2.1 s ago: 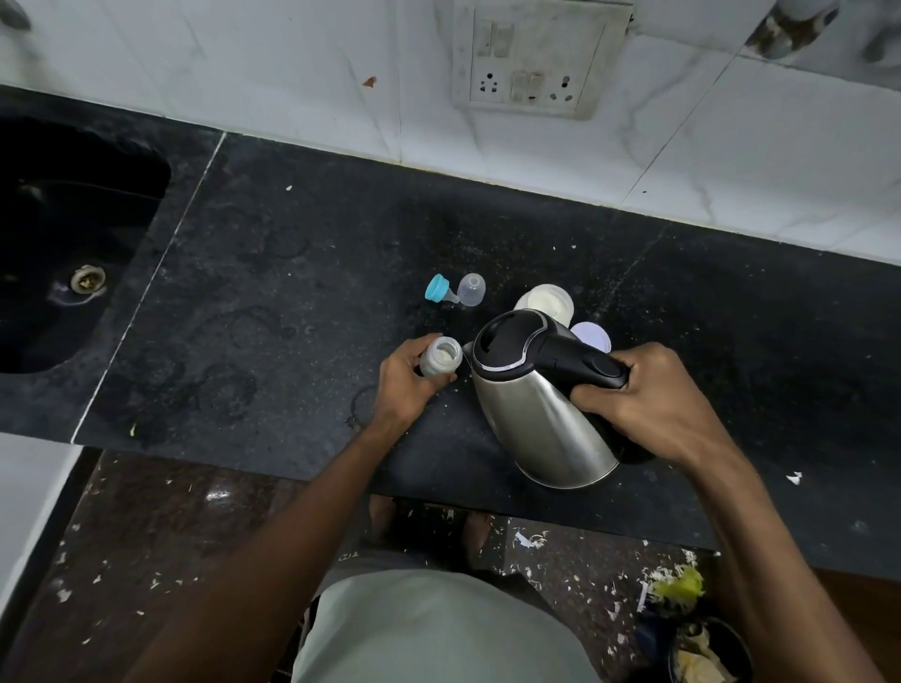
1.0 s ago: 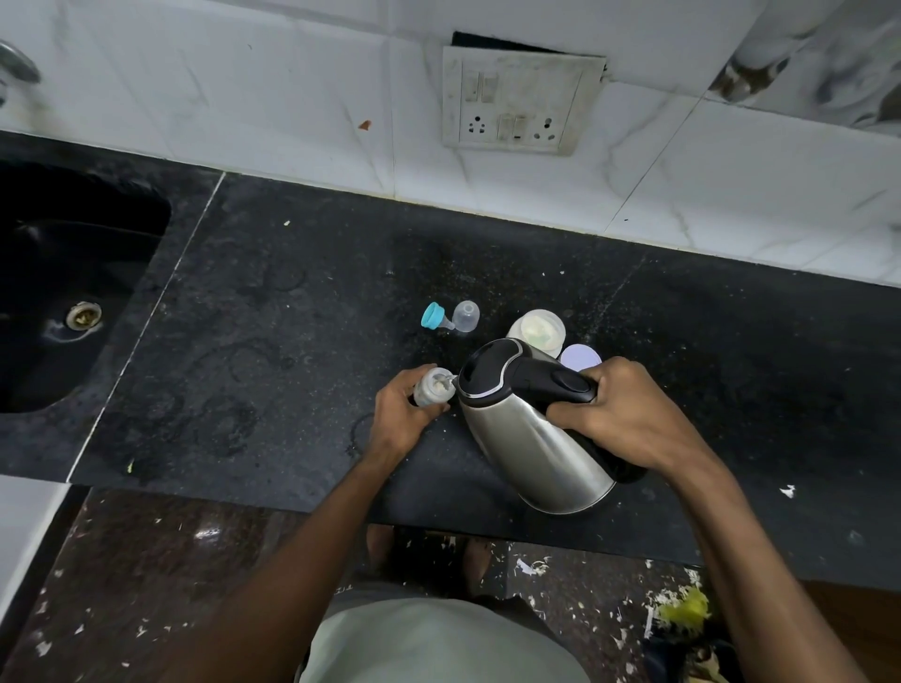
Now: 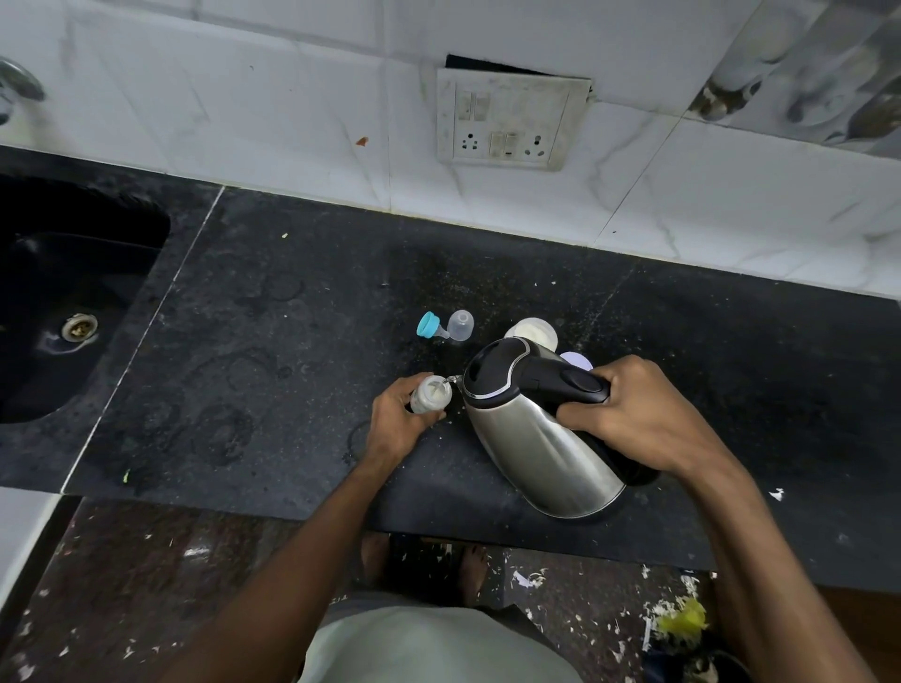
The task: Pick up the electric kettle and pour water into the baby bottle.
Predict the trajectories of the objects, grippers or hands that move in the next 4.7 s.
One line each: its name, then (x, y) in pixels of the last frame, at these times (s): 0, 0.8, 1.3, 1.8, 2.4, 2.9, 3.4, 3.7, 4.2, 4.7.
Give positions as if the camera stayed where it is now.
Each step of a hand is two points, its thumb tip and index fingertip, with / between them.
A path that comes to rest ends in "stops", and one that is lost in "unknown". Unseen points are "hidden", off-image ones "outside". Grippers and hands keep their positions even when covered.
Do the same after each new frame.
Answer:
steel electric kettle: (543, 432) (560, 429) (559, 433) (565, 430) (570, 431) (573, 433) (574, 432) (575, 433) (578, 437) (578, 441)
right hand: (561, 412)/(609, 418) (580, 408)/(624, 412) (580, 412)/(626, 416) (582, 409)/(632, 409) (588, 408)/(635, 415) (591, 408)/(634, 412) (591, 408)/(632, 411) (591, 405)/(636, 411) (593, 406)/(630, 414) (593, 407)/(629, 415)

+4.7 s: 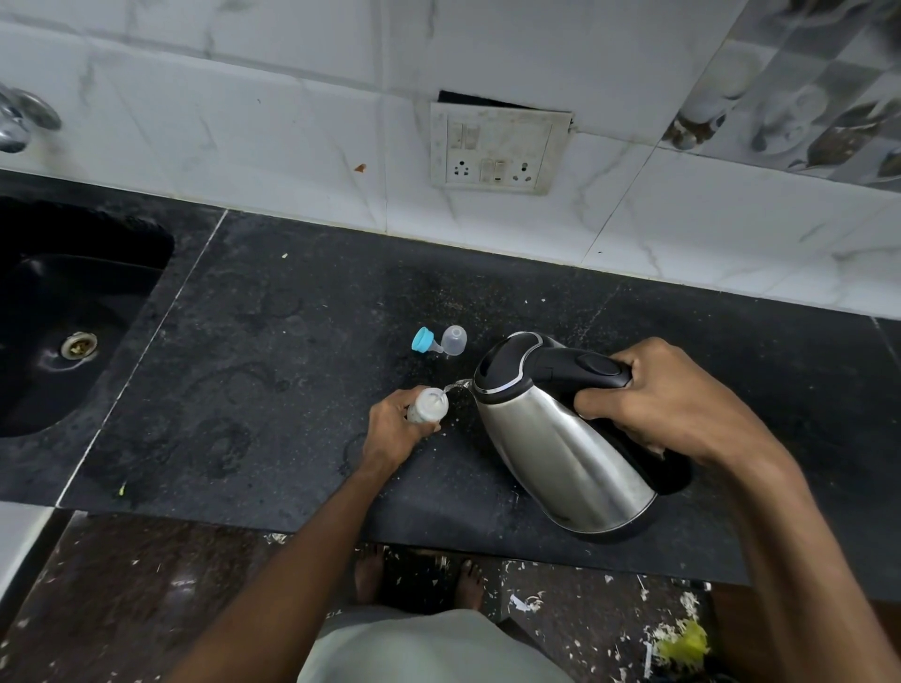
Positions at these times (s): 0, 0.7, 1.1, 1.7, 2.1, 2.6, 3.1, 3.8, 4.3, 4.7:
steel electric kettle: (563, 437) (566, 433) (565, 433) (567, 432) (563, 433) (542, 435) (505, 425) (392, 284) (364, 238) (370, 250)
baby bottle: (427, 407) (426, 407) (425, 406) (426, 405) (426, 404) (425, 405) (411, 409) (406, 424) stops
left hand: (439, 431)/(433, 393) (440, 428)/(433, 391) (440, 427)/(429, 389) (439, 426)/(429, 389) (440, 426)/(429, 389) (438, 427)/(428, 390) (429, 427)/(418, 394) (423, 442)/(409, 411) (417, 441)/(408, 402) (416, 440)/(408, 401)
right hand: (576, 405)/(609, 411) (574, 401)/(614, 404) (573, 399)/(608, 404) (577, 399)/(614, 405) (573, 399)/(607, 404) (559, 409)/(592, 414) (552, 409)/(583, 411) (430, 276)/(456, 281) (388, 236)/(400, 252) (386, 253)/(402, 273)

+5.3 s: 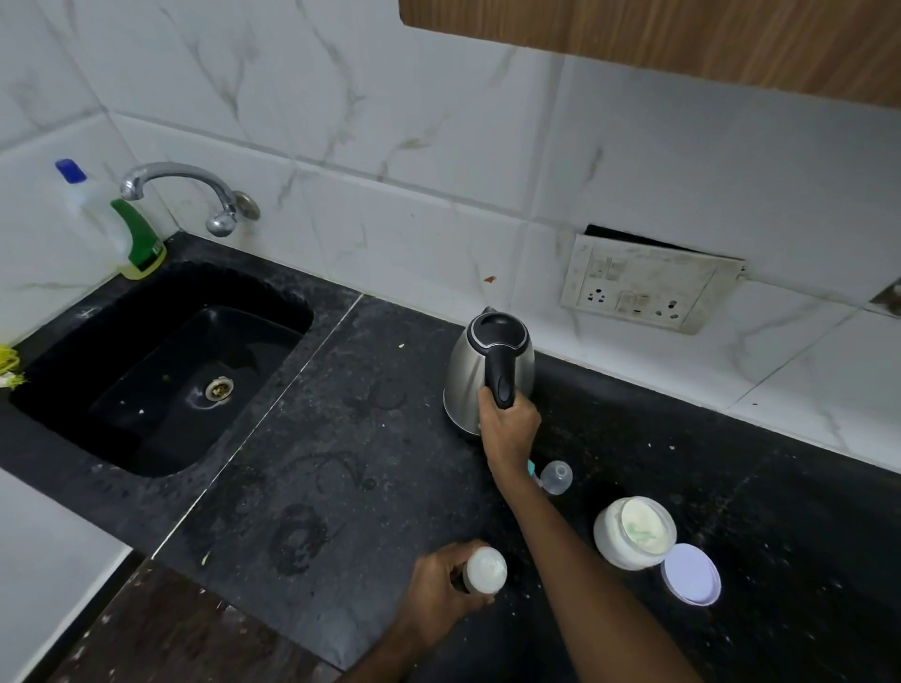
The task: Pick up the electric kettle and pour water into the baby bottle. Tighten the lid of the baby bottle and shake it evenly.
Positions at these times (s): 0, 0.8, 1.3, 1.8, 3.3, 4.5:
steel electric kettle: (490, 375) (497, 349) stops
baby bottle: (481, 572) (482, 572) (482, 571) (482, 571) (504, 570) (498, 572)
blue bottle lid with nipple: (532, 470) (532, 470) (532, 470) hidden (519, 468) (519, 565)
right hand: (484, 392)/(488, 412) (473, 366)/(473, 380) (473, 352)/(473, 371) (462, 359)/(476, 372) (522, 484)/(531, 452) (517, 598)/(509, 558)

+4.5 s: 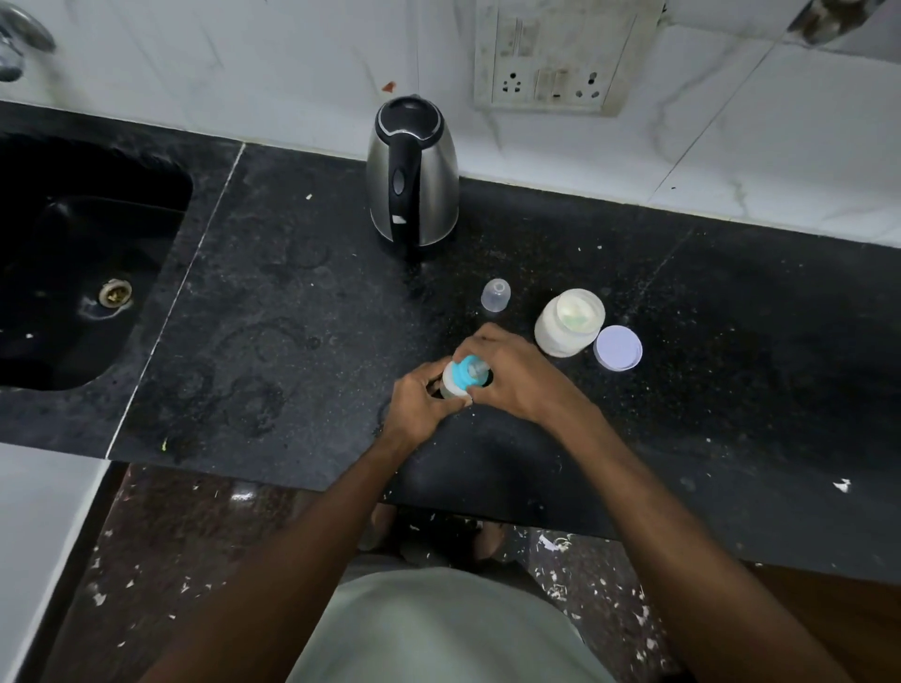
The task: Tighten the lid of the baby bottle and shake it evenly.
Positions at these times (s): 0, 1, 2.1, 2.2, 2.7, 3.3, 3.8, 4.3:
blue bottle lid with nipple: (470, 372) (460, 373) (459, 375) (456, 378) (453, 383) (451, 373) (471, 350) (464, 334)
left hand: (469, 403)/(459, 364) (470, 404)/(460, 368) (470, 403)/(460, 366) (469, 403)/(459, 369) (466, 406)/(457, 376) (467, 405)/(459, 380) (475, 394)/(479, 353) (492, 375)/(485, 353)
right hand: (471, 394)/(459, 365) (467, 396)/(449, 350) (467, 389)/(454, 349) (468, 387)/(454, 362) (469, 392)/(445, 367) (450, 381)/(467, 361) (449, 360)/(467, 330) (455, 317)/(477, 318)

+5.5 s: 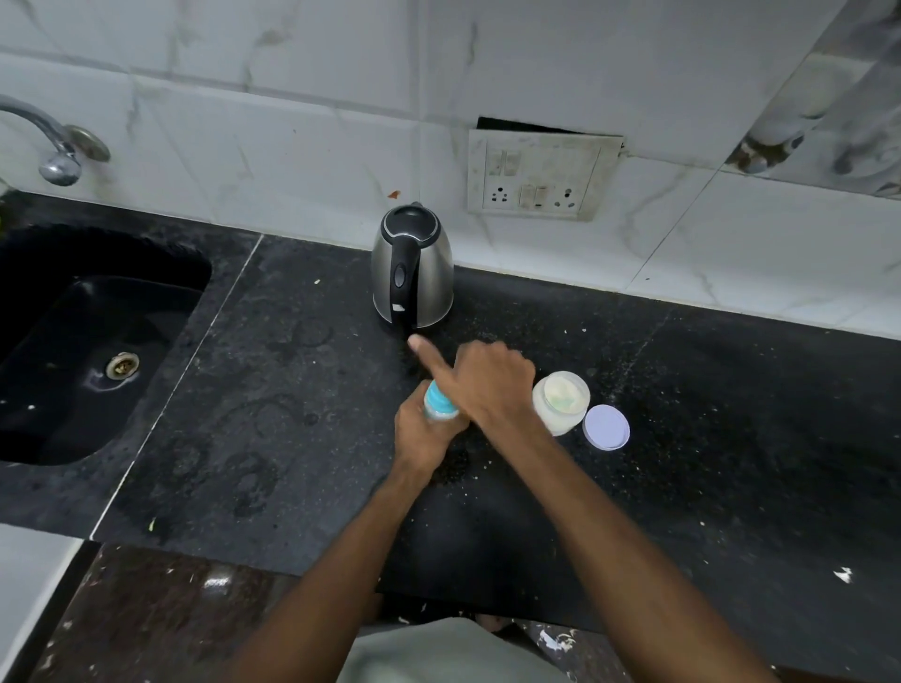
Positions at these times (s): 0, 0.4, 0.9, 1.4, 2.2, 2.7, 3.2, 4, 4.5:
baby bottle: (441, 415) (433, 419) (431, 415) (438, 420) (451, 430) (456, 410) (450, 416) (506, 354) (454, 391)
blue bottle lid with nipple: (441, 400) (434, 393) (435, 388) (444, 394) (452, 400) (460, 377) (478, 375) (481, 358) (482, 347)
clear plastic bottle cap: hidden (481, 379) (466, 302) (456, 364) (456, 387) (465, 355) (487, 364) (490, 346) (492, 334)
left hand: (470, 416)/(454, 396) (468, 426)/(444, 398) (465, 424)/(443, 391) (470, 432)/(452, 397) (480, 436)/(465, 402) (488, 441)/(467, 357) (398, 369)/(411, 366) (371, 362)/(386, 369) (381, 374)/(385, 365)
right hand: (426, 338)/(467, 374) (491, 395)/(472, 363) (469, 323)/(467, 278) (480, 380)/(440, 346) (473, 401)/(435, 358) (445, 430)/(454, 353) (468, 383)/(480, 359) (510, 341)/(498, 342) (474, 347)/(496, 316)

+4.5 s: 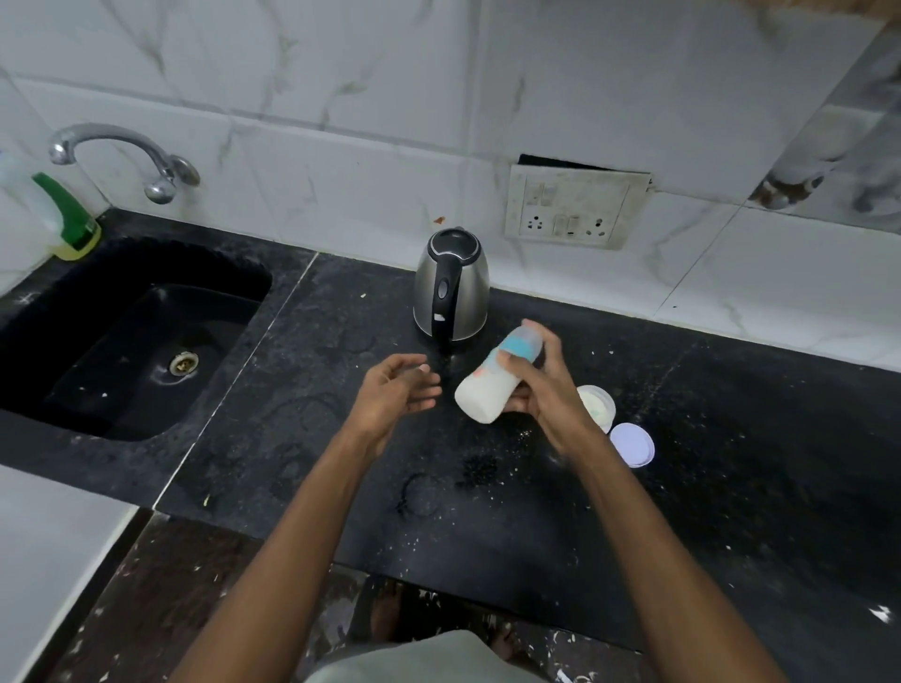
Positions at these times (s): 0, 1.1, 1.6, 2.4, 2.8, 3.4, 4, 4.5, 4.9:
baby bottle: (489, 389) (514, 376) (514, 393) (519, 389) (517, 383) (507, 373) (504, 390) (511, 380) (520, 365)
blue bottle lid with nipple: (517, 351) (550, 352) (540, 357) (549, 349) (549, 346) (545, 343) (532, 351) (540, 339) (554, 334)
clear plastic bottle cap: (525, 341) (561, 346) (551, 345) (559, 336) (559, 333) (556, 335) (542, 337) (549, 328) (566, 324)
left hand: (423, 370)/(427, 364) (443, 369)/(446, 362) (439, 369)/(446, 361) (448, 376)/(457, 370) (450, 372)/(458, 367) (452, 367)/(460, 361) (453, 371)/(462, 366) (463, 375)/(472, 371) (462, 372)/(471, 369)
right hand: (509, 349)/(529, 324) (523, 363)/(547, 331) (530, 360)/(555, 327) (538, 359)/(561, 319) (531, 358)/(554, 316) (518, 361)/(537, 326) (518, 366)/(536, 326) (521, 360)/(537, 318) (528, 349)/(548, 314)

